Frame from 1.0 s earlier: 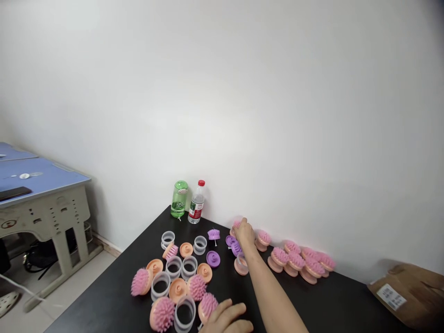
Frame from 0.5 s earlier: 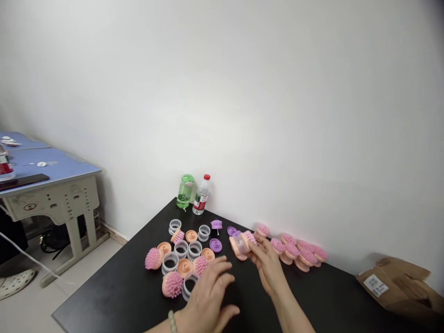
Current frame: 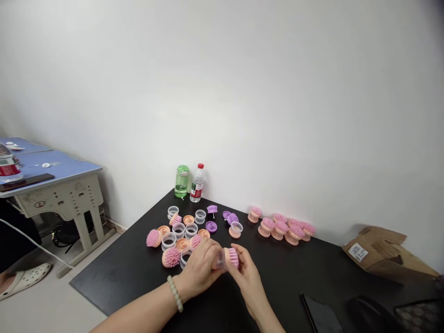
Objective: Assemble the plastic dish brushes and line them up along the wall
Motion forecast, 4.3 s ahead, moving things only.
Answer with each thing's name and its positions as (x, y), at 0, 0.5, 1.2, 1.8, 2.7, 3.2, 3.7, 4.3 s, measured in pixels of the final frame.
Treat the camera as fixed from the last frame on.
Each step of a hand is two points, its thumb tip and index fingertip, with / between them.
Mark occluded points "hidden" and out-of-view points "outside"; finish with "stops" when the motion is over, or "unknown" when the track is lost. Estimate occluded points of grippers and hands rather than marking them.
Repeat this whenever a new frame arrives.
pink bristle brush head: (232, 257) (232, 261) (234, 261) (234, 260) (235, 272) (243, 266) (242, 262) hidden
clear plastic brush body: (221, 259) (219, 262) (223, 258) (223, 258) (219, 267) (209, 255) (212, 249) (219, 260)
peach plastic cap: hidden hidden hidden hidden (211, 267) (200, 256) (212, 261) (229, 263)
left hand: (224, 265)/(223, 257) (220, 267)/(221, 260) (222, 264)/(224, 261) (224, 265)/(224, 259) (219, 251)/(221, 251) (215, 241)/(215, 250) (215, 255)/(219, 239) (229, 277)/(220, 252)
right hand: (228, 257)/(231, 246) (225, 269)/(228, 250) (223, 268)/(229, 247) (221, 265)/(229, 246) (222, 287)/(230, 265) (234, 268)/(238, 260) (235, 265)/(238, 249) (226, 272)/(226, 251)

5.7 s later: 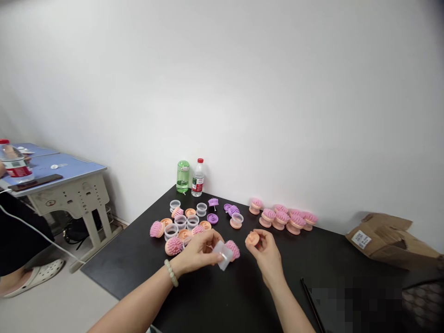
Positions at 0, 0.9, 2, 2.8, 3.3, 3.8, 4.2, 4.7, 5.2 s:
pink bristle brush head: (232, 250) (230, 247) (222, 235) (222, 233) (222, 233) (222, 233) (222, 233) (222, 233) hidden
clear plastic brush body: (222, 254) (217, 260) (219, 252) (231, 253) stops
peach plastic cap: (253, 240) (242, 255) (231, 247) (233, 245) (235, 245) (233, 246) (233, 246) (233, 246) hidden
pink bristle brush head: (268, 215) (268, 215) (268, 215) (268, 215) (268, 215) (268, 215) (268, 215) (260, 220) (253, 236)
clear plastic brush body: (266, 219) (266, 219) (266, 219) (266, 219) (266, 219) (266, 219) (262, 224) (254, 231) (245, 239)
peach plastic cap: (265, 223) (265, 223) (265, 223) (265, 223) (265, 223) (265, 223) (265, 223) (253, 230) (236, 240)
left hand: (227, 258)/(222, 248) (213, 264)/(228, 253) (210, 246)/(224, 244) (209, 238)/(216, 233) (206, 238)/(218, 234) (217, 253)/(234, 250) (219, 259)/(235, 258) (217, 256)/(234, 254) (224, 256)/(233, 241)
right hand: (246, 239)/(253, 232) (246, 263)/(242, 249) (243, 248)/(239, 236) (231, 247)/(233, 232) (228, 252)/(232, 232) (254, 233)/(254, 226) (263, 216)/(269, 207) (254, 223)/(258, 218) (246, 235)/(253, 227)

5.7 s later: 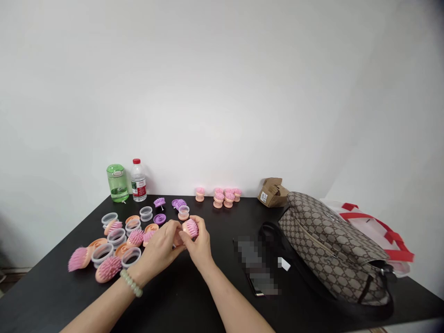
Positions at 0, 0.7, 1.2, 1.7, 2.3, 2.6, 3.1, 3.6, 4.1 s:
pink bristle brush head: (191, 228) (183, 233) (182, 233) (181, 232) (182, 233) (182, 232) (183, 233) (177, 240) (184, 243)
clear plastic brush body: (182, 233) (174, 238) (174, 237) (173, 236) (174, 236) (174, 235) (175, 236) (171, 243) (164, 236)
peach plastic cap: (178, 237) (169, 243) hidden hidden hidden hidden hidden (168, 245) (168, 243)
left hand: (182, 239)/(182, 232) (174, 241)/(173, 234) (172, 240)/(174, 235) (169, 238)/(174, 235) (169, 239)/(175, 234) (170, 238)/(173, 234) (172, 240)/(174, 234) (173, 244)/(170, 229) (152, 240)/(167, 231)
right hand: (181, 231)/(188, 218) (174, 238)/(178, 228) (177, 235)/(178, 229) (174, 243)/(179, 222) (174, 241)/(180, 223) (174, 241)/(179, 224) (175, 241)/(179, 224) (172, 256)/(178, 227) (183, 248)/(183, 231)

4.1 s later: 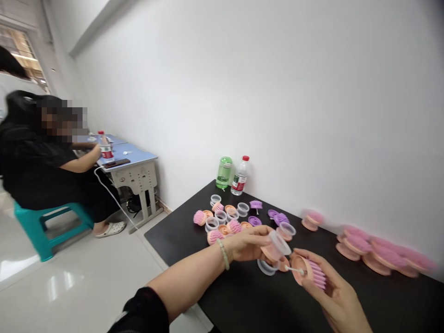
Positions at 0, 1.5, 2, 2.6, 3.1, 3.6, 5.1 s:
pink bristle brush head: (309, 272) (310, 290) (325, 301) stops
clear plastic brush body: (278, 244) (266, 237) (278, 248) (277, 252) (263, 247) (251, 272) (249, 275)
peach plastic cap: (270, 251) (269, 248) (289, 257) (290, 261) (337, 263) (278, 292) (265, 269)
left hand: (271, 242)/(280, 241) (269, 242)/(278, 234) (290, 263)/(281, 239) (292, 272)/(281, 244) (270, 230)/(270, 253) (248, 291)/(266, 277) (272, 299)/(276, 268)
right hand: (297, 273)/(296, 252) (292, 309)/(289, 277) (302, 271)/(304, 256) (284, 265)/(283, 249) (326, 268)/(355, 261) (278, 319)/(284, 298) (304, 302)/(296, 277)

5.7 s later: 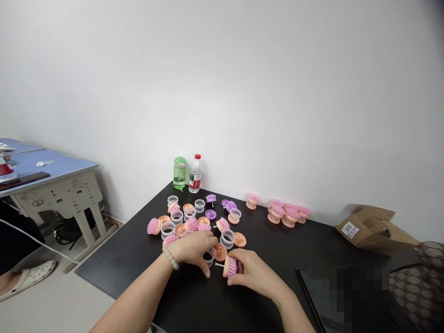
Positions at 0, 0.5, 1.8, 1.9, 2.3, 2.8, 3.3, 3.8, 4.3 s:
pink bristle brush head: (230, 267) (220, 265) stops
pink bristle brush head: (253, 198) (253, 198) (252, 195) (255, 196) (235, 229) (237, 233) (237, 233) (234, 233) (233, 238)
clear plastic brush body: (251, 203) (251, 203) (249, 199) (250, 198) (225, 232) (225, 236) (225, 235) (224, 231) (223, 230)
peach plastic cap: (250, 206) (250, 206) (247, 201) (247, 200) (238, 212) (220, 238) (220, 237) hidden hidden
left hand: (211, 281)/(215, 252) (227, 241)/(224, 234) unknown
right hand: (229, 283)/(228, 272) (230, 278)/(230, 256) (249, 197)/(258, 191) (249, 196)/(261, 191) (229, 233)/(240, 217) (227, 236)/(233, 227) (227, 238)/(236, 218) stops

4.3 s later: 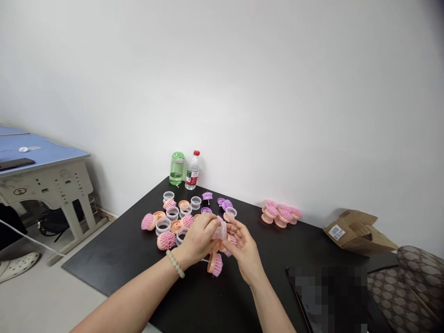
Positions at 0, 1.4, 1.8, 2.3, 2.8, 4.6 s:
pink bristle brush head: (231, 237) (237, 267) (237, 267) (237, 267) (237, 267) hidden
clear plastic brush body: (220, 228) (219, 235) (208, 224) (192, 238) (167, 272) (170, 253)
peach plastic cap: hidden (227, 238) (237, 233) (231, 237) (184, 285) hidden
left hand: (213, 233)/(222, 227) (230, 248)/(217, 229) (203, 207)/(207, 220) (201, 241)/(198, 232) (177, 286)/(179, 262) (183, 188)/(184, 192)
right hand: (224, 238)/(232, 218) (225, 243)/(226, 229) (233, 239)/(238, 223) (230, 243)/(234, 232) (194, 286)/(185, 275) (179, 254)/(162, 255)

